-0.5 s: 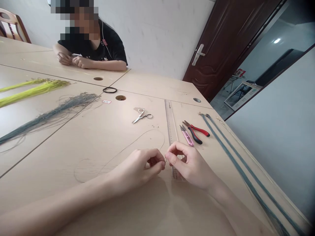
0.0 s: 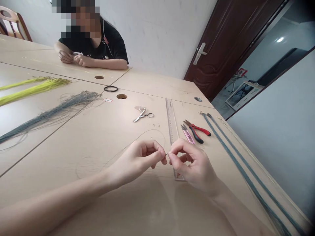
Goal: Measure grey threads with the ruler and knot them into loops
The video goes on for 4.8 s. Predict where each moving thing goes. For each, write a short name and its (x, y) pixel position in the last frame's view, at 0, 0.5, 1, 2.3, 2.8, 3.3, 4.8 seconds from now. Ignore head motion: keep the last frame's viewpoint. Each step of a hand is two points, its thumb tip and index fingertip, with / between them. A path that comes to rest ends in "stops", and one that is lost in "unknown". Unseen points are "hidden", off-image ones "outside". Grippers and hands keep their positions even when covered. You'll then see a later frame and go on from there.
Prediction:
left hand: (165, 153)/(164, 162) (165, 161)/(165, 167) (167, 164)/(166, 170) (166, 167)/(167, 175) (166, 171)/(166, 179) stops
right hand: (170, 156)/(171, 162) (173, 157)/(172, 169) (173, 167)/(176, 175) (174, 169)/(175, 170) (176, 170)/(172, 172) (176, 168)/(174, 173) (177, 171)/(173, 174)

